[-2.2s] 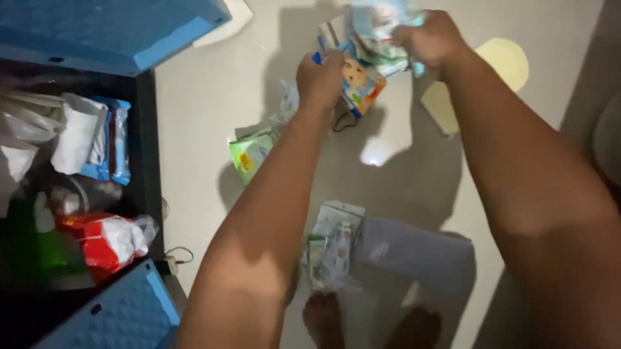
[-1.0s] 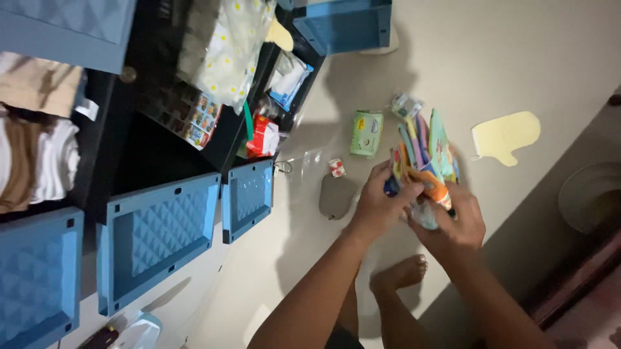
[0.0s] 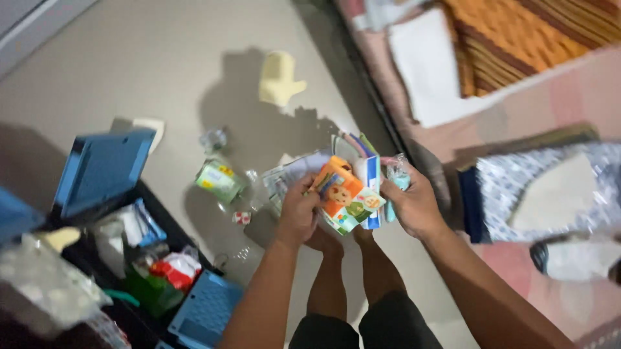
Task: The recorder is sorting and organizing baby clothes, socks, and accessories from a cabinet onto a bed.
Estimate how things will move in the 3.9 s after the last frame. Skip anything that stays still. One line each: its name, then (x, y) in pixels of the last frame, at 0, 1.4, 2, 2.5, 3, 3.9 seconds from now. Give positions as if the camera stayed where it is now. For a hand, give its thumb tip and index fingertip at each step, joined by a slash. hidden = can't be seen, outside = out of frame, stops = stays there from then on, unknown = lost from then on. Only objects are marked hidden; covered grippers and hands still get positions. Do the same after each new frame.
orange cloth baby books: (345, 194) (568, 90) outside outside hidden hidden
teal-covered stack of cloth baby books: (365, 167) outside outside outside hidden hidden
small teal item in clear wrapper: (395, 186) outside outside outside (464, 148) (264, 160)
left hand: (320, 200)/(329, 179) outside outside (525, 131)/(525, 116) (344, 227)/(338, 225) (227, 212)/(222, 214)
right hand: (379, 181)/(377, 164) outside outside outside unknown

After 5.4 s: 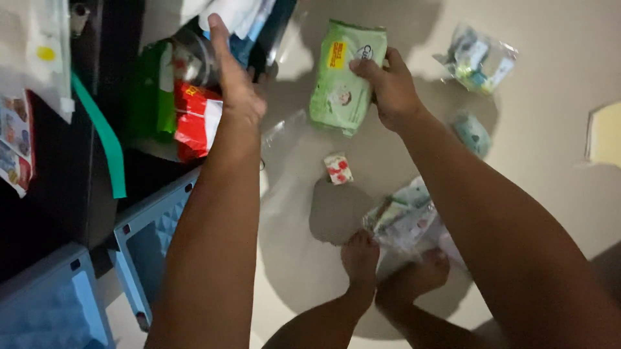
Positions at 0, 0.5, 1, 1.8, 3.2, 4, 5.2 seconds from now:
green baby wipes pack: (346, 76) (317, 25) (311, 33) (297, 18) hidden hidden (269, 31)
blue wipes packs: (247, 37) (262, 9) (261, 17) (257, 25) outside (244, 56) (232, 32)
folded white cloth: (238, 14) outside outside (235, 5) outside (262, 11) (330, 65)
left hand: (213, 25)/(237, 27) (215, 4)/(238, 11) (219, 15)/(234, 5) (203, 32)/(212, 16) (187, 22)/(223, 43) (222, 49)/(237, 67) (201, 29)/(214, 21)
right hand: (355, 64)/(368, 50) (318, 5)/outside (313, 14)/(333, 7) outside outside (291, 31)/outside (358, 45)/(351, 31)

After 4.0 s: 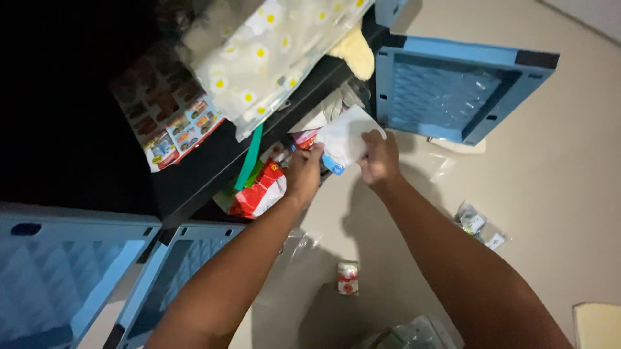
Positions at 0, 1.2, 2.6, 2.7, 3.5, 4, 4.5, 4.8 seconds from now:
blue wipes packs: (325, 155) (327, 140) stops
folded white cloth: (349, 136) (378, 175) (423, 181) (429, 184) (459, 201) (447, 197) (463, 204) (470, 207)
daisy-print plastic pouch: (272, 53) (272, 53) (274, 22) (276, 7) outside (137, 80) (182, 59) (174, 47)
left hand: (318, 145)/(318, 159) (297, 138)/(305, 138) (280, 87)/(259, 54) (271, 72)/(255, 55) (228, 20)/(210, 13) (95, 43)/(77, 32) (130, 17)/(135, 26) outside/(148, 8)
right hand: (361, 151)/(366, 127) (399, 170)/(395, 163) (449, 167)/(438, 156) (454, 176)/(446, 164) (490, 197)/(479, 190) (477, 187)/(468, 181) (487, 194)/(480, 188) (494, 199)/(486, 192)

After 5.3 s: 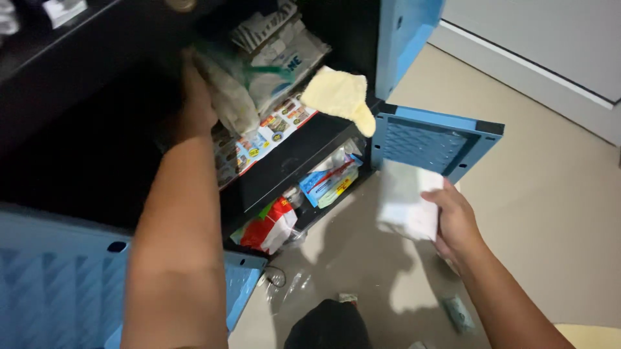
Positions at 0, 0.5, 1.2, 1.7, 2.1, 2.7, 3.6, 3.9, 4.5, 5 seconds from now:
small teal item in clear wrapper: (458, 314) (458, 314) (458, 314) (458, 314) (451, 294) (436, 264) (246, 157) (210, 175) stops
small white packet with red print: (347, 299) (347, 299) (347, 299) (350, 299) (436, 296) (431, 276) (242, 182) (217, 189) stops
folded white cloth: (409, 200) (326, 137) (284, 134) stops
daisy-print plastic pouch: (231, 92) (214, 90) stops
clear packet of small baby accessories: hidden hidden (460, 251) (460, 251) (460, 251) (461, 247) (220, 140) (212, 157) stops
folded taupe cloth: hidden hidden hidden (339, 344) (344, 317) (356, 295) (298, 268) (283, 299) (330, 239) (364, 213)
left hand: (182, 59)/(196, 58) (206, 107)/(215, 107) (327, 237)/(326, 226) (343, 337)/(335, 305) (342, 319)/(332, 300) (364, 273)/(354, 261) (267, 245)/(263, 243) (224, 276)/(229, 276) (300, 252)/(296, 232) (360, 234)/(349, 205)
right hand: (428, 194)/(420, 174) (342, 121)/(357, 107) (395, 280)/(398, 277) (356, 306)/(359, 286) (433, 304)/(440, 292) (438, 291)/(431, 268) (266, 194)/(250, 175) (230, 205)/(202, 171) (337, 261)/(331, 238) (380, 236)/(381, 223)

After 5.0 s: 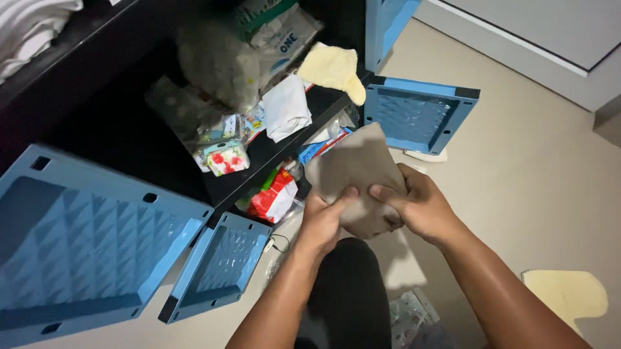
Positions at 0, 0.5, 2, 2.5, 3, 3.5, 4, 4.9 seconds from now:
folded white cloth: (286, 107) (286, 107) (279, 99) (278, 102) (275, 99) (292, 100) (327, 108) (327, 108)
folded taupe cloth: (359, 180) (378, 176) (318, 68) stops
small navy blue garment: hidden hidden hidden hidden outside (430, 130) (614, 252) outside
left hand: (355, 189)/(345, 167) (333, 159)/(317, 143) (302, 123)/(278, 91) (308, 127)/(279, 95) (305, 123)/(275, 92) (308, 123)/(281, 94) (483, 200)/(513, 220) unknown
right hand: (372, 190)/(373, 181) (389, 179)/(381, 169) unknown

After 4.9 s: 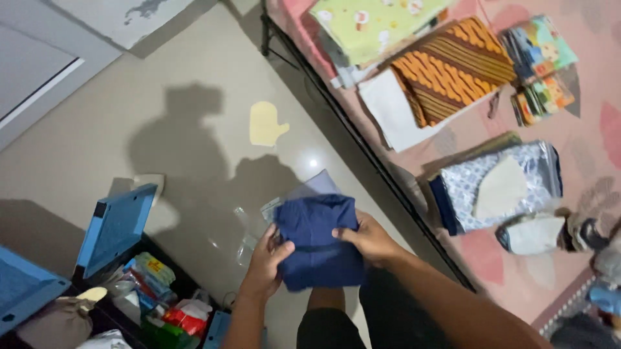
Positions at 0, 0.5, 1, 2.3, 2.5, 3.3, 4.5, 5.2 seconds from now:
small navy blue garment: (318, 242) (383, 238) (504, 175) (498, 152) (491, 152) (495, 173) (528, 252) (543, 173)
orange batik and white folded cloth stack: (448, 73) (448, 73) (448, 73) (470, 57) (470, 43) (489, 58) (513, 99) (513, 99)
bagged blue patterned outfit with white cap: (500, 186) (500, 186) (500, 186) (500, 186) (500, 186) (500, 186) (410, 205) (452, 237)
left hand: (296, 243)/(295, 218) (369, 227)/(363, 203) (513, 151)/(501, 135) (473, 90)/(485, 37) (477, 70)/(472, 38) (486, 104)/(488, 48) (434, 214)/(429, 199) (476, 254)/(465, 226)
right hand: (334, 235)/(326, 222) (419, 229)/(387, 215) (499, 183)/(489, 183) (512, 156)/(498, 152) (507, 158)/(494, 153) (519, 183)/(500, 174) (541, 267)/(530, 247) (560, 195)/(575, 185)

